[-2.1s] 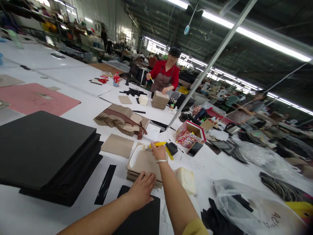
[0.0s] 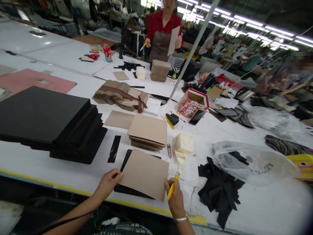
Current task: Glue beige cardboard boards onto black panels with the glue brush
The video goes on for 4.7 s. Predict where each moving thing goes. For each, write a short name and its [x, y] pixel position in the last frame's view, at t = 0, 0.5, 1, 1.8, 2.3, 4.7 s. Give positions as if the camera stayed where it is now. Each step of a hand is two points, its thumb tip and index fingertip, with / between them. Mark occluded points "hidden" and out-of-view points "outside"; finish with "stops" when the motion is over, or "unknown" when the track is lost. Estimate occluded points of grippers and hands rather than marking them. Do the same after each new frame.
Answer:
yellow glue brush: [172, 187] [163, 177] [164, 175] [162, 174] [160, 173] [215, 184]
beige cardboard board: [145, 174] [141, 168] [142, 167] [142, 167] [141, 167] [140, 170]
left hand: [123, 171]/[121, 176] [122, 169]/[119, 175] [123, 170]/[119, 176] [124, 170]/[120, 176] [122, 170]/[119, 174] [131, 177]/[137, 176]
right hand: [166, 182]/[168, 183] [159, 173]/[161, 174] [159, 172]/[161, 173] [160, 173]/[160, 171] [158, 172]/[159, 171] [214, 188]/[211, 183]

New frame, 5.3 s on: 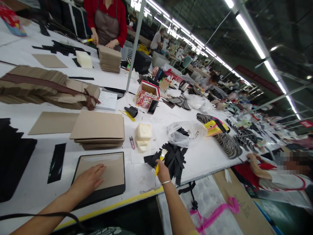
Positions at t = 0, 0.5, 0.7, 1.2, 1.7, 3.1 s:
yellow glue brush: [159, 164] [147, 176] [162, 170] [167, 164] [132, 167] [122, 155]
black fabric strip: [153, 159] [142, 169] [148, 168] [156, 162] [105, 171] [102, 156]
small bunch of black fabric strips: [152, 160] [142, 171] [145, 172] [142, 168] stops
left hand: [101, 177]/[105, 169] [141, 181]/[145, 166] [139, 168]/[140, 171] [146, 174]/[146, 151] [91, 174]/[87, 178] [84, 156]/[81, 163]
right hand: [156, 167]/[155, 162] [143, 175]/[143, 170] [156, 170]/[157, 167] [159, 166]/[161, 160] [126, 164]/[128, 162] [119, 154]/[120, 152]

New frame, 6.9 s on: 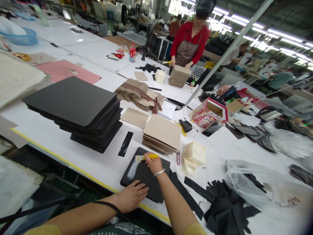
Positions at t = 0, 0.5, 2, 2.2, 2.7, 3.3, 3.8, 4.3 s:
yellow glue brush: [148, 157] [177, 169] [190, 199] [195, 186] [179, 143] [178, 144] [195, 173] [169, 185]
beige cardboard board: [163, 131] [163, 131] [163, 131] [163, 131] [165, 131] [167, 129] [168, 151] [149, 172]
left hand: [141, 208]/[149, 194] [144, 192]/[152, 187] [141, 195]/[151, 188] [144, 186]/[153, 180] [153, 126]/[150, 125] [162, 121]/[161, 122] [148, 141]/[145, 142] [135, 161]/[132, 165]
right hand: [146, 156]/[144, 158] [176, 164]/[173, 167] [183, 194]/[184, 189] [187, 178]/[190, 173] [177, 141]/[179, 141] [176, 141]/[179, 140] [189, 167]/[190, 167] [167, 181]/[166, 182]

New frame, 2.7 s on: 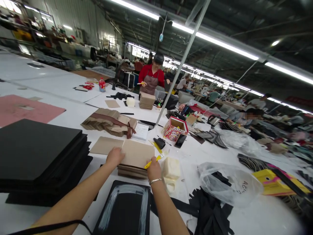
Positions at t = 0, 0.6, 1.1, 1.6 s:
yellow glue brush: [152, 162] [151, 163] [167, 190] [150, 213]
beige cardboard board: [137, 154] [137, 152] [140, 175] [126, 206]
left hand: [124, 152]/[122, 151] [130, 147]/[130, 147] [118, 171]/[115, 173] [108, 200]/[105, 206]
right hand: [149, 161]/[151, 160] [149, 161]/[151, 160] [160, 185]/[162, 184] [147, 209]/[147, 211]

